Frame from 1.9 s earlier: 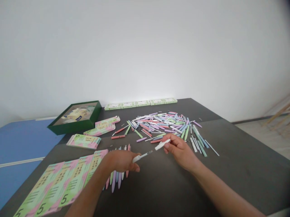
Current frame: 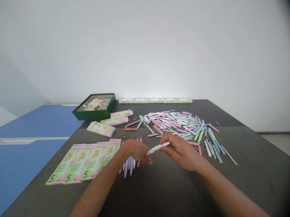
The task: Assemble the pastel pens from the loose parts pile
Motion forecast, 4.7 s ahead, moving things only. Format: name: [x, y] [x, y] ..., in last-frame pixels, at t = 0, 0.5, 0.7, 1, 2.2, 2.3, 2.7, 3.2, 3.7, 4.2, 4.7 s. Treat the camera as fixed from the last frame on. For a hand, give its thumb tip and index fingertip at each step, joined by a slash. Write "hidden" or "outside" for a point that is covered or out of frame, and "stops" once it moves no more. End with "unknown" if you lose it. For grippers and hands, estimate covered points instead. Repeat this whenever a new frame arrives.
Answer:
white tapered pen grip section: [162, 146] [162, 148] [161, 149] [159, 150] [160, 149] [160, 149] [158, 153] [164, 148] [159, 151] [158, 151] [158, 154]
left hand: [150, 164]/[147, 165] [149, 165]/[148, 164] [148, 166]/[148, 165] [147, 166]/[148, 167] [148, 166]/[147, 165] [148, 167]/[147, 166] [150, 169]/[147, 167] [151, 168]/[147, 170] [151, 169]/[146, 169] stops
right hand: [163, 148]/[161, 146] [162, 150]/[161, 149] [158, 151]/[164, 151] [158, 148]/[169, 152] [162, 150]/[162, 149] [161, 150]/[163, 150] [157, 148]/[168, 155] [161, 147]/[162, 148] [159, 153]/[164, 154] [158, 152]/[159, 149] [158, 153]/[166, 157]

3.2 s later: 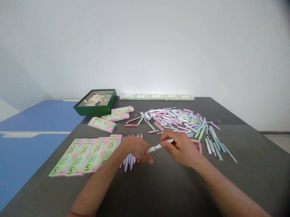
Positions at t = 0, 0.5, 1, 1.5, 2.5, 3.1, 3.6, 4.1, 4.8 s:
white tapered pen grip section: [164, 143] [161, 146] [160, 146] [160, 149] [163, 146] [169, 144] [171, 142] [174, 143] [183, 138]
right hand: [161, 143]/[163, 144] [160, 149]/[164, 150] [158, 148]/[160, 145] [158, 149]/[166, 153] [155, 147]/[169, 153] [165, 147]/[165, 144] [172, 144]/[167, 142] [177, 144]/[168, 143] [188, 138]/[176, 134]

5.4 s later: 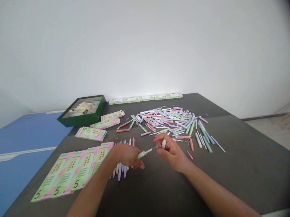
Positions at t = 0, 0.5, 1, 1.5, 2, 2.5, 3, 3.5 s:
white pen barrel: [141, 155] [140, 155] [138, 153] [138, 154] [138, 156] [143, 154] [145, 145] [143, 151]
white tapered pen grip section: [164, 144] [175, 136] [162, 143] [172, 132] [167, 149] [175, 147] stops
thin white ink refill: [150, 151] [164, 142] [155, 150] [158, 152] stops
left hand: [141, 167]/[140, 168] [139, 167]/[141, 164] [141, 165]/[142, 161] [143, 166]/[143, 159] [143, 167]/[144, 160] [145, 163]/[145, 157] [142, 157]/[141, 140] [143, 153]/[141, 137]
right hand: [158, 150]/[156, 142] [165, 138]/[164, 139] [158, 147]/[158, 148] [168, 135]/[166, 133] [167, 150]/[166, 146] [144, 153]/[147, 152] [151, 145]/[149, 145] [148, 155]/[145, 154]

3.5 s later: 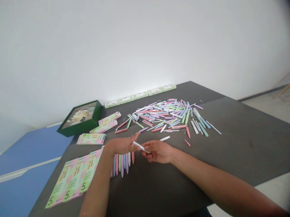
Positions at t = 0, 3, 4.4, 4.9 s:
white pen barrel: [140, 146] [144, 151] [141, 162] [142, 164]
left hand: [140, 149]/[138, 134] [143, 160]/[145, 150] [144, 168]/[146, 149] [144, 170]/[147, 152]
right hand: [145, 149]/[142, 150] [146, 153]/[144, 153] [156, 146]/[158, 139] [156, 146]/[156, 139]

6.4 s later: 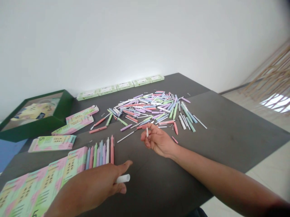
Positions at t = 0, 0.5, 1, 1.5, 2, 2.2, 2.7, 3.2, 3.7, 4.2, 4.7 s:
white pen barrel: [123, 179] [123, 180] [123, 181] [123, 182] [124, 182] [124, 183] [124, 184] stops
small white pen plunger: [147, 132] [149, 132] [149, 134] [149, 135] [149, 136] [149, 135] [151, 137] [151, 136] stops
left hand: [120, 188]/[130, 163] [121, 189]/[129, 166] [121, 190]/[129, 167] [122, 190]/[130, 168] [122, 191]/[130, 168] [121, 191]/[130, 169] [122, 192]/[129, 170] stops
right hand: [147, 138]/[144, 129] [150, 127]/[141, 129] [150, 128]/[145, 132] [150, 129]/[148, 133] [150, 131]/[147, 134] [150, 131]/[146, 134] [150, 130]/[146, 134] [150, 129]/[148, 132] [150, 129]/[147, 132] [150, 129]/[150, 134] [151, 127]/[150, 132]

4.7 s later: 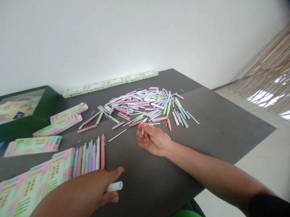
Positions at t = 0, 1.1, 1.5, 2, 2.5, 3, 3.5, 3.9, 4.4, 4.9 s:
white pen barrel: [115, 187] [115, 188] [115, 188] [114, 168] [115, 160] [118, 162] [119, 164] [120, 164] stops
small white pen plunger: [143, 131] [143, 132] [142, 132] [137, 138] [124, 154] [123, 161] [125, 160] [127, 160] [126, 160] [126, 163]
left hand: [114, 195]/[121, 171] [113, 197]/[120, 172] [113, 197]/[120, 172] [114, 180]/[118, 164] [114, 176]/[114, 173] [113, 177]/[116, 179] [115, 180]/[116, 176] [116, 181]/[115, 178] [116, 183]/[116, 178] [117, 183]/[119, 176]
right hand: [143, 124]/[141, 130] [142, 127]/[141, 129] [142, 127]/[139, 129] [137, 139]/[136, 136] [128, 154]/[124, 155] [127, 162]/[124, 164] [128, 165]/[122, 166] [128, 164]/[123, 160] [127, 164]/[125, 163] [129, 166]/[123, 164]

